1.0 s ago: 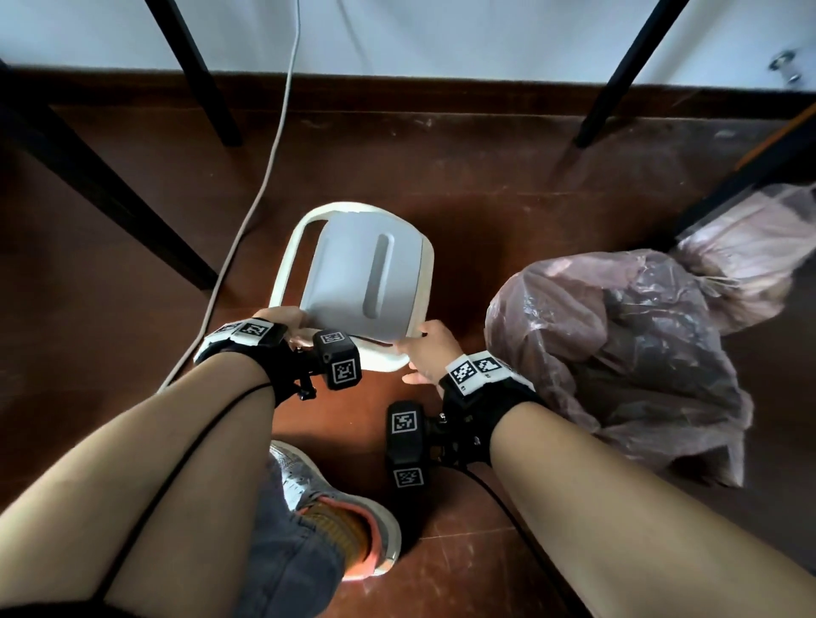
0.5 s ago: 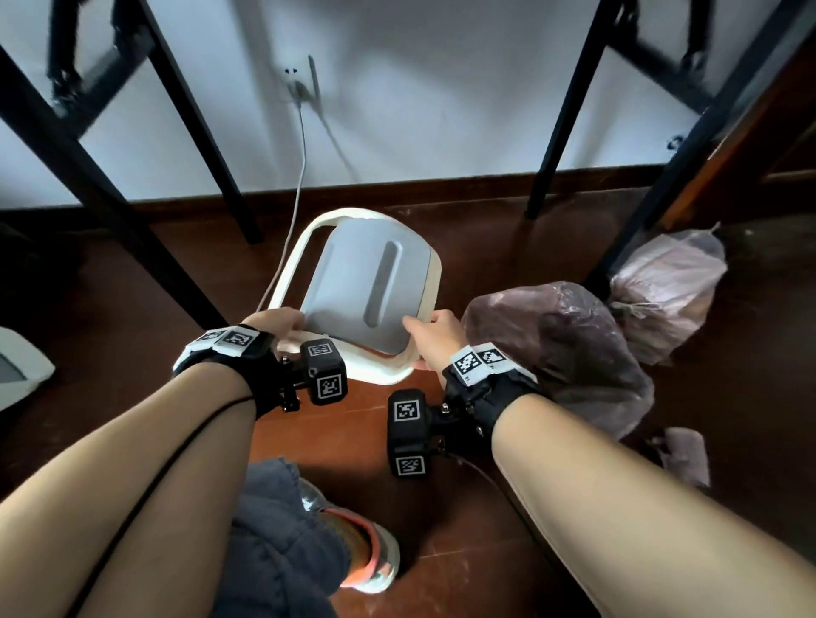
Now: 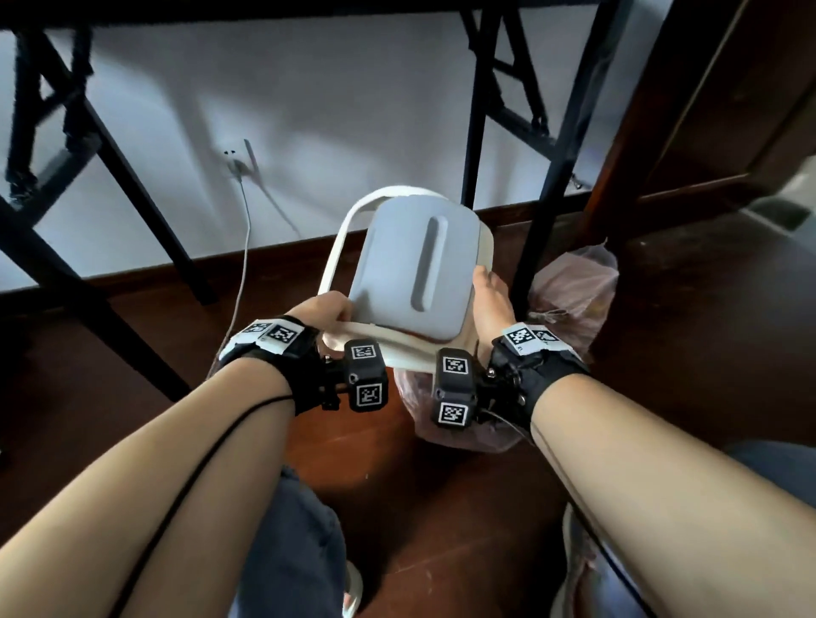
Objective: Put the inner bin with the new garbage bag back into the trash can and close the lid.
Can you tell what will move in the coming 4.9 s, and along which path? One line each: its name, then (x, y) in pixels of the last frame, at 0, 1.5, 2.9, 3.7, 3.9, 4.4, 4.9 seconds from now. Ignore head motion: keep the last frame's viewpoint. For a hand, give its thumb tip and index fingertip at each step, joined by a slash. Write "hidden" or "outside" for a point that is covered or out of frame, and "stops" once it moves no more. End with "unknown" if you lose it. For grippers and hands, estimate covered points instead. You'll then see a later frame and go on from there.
white trash can lid with gray swing flap: (408, 274) (465, 351) (462, 355) (463, 346) (460, 338) (465, 337) (478, 329)
left hand: (354, 319)/(352, 319) (420, 398)/(412, 402) (423, 408)/(420, 407) (441, 392)/(441, 395) (458, 385)/(456, 389) (393, 308)/(405, 339) (417, 349)/(425, 357)
right hand: (476, 265)/(479, 274) (544, 322)/(538, 345) (539, 352)/(552, 359) (545, 339)/(526, 368) (521, 331)/(510, 356) (535, 344)/(510, 367) (564, 335)/(542, 363)

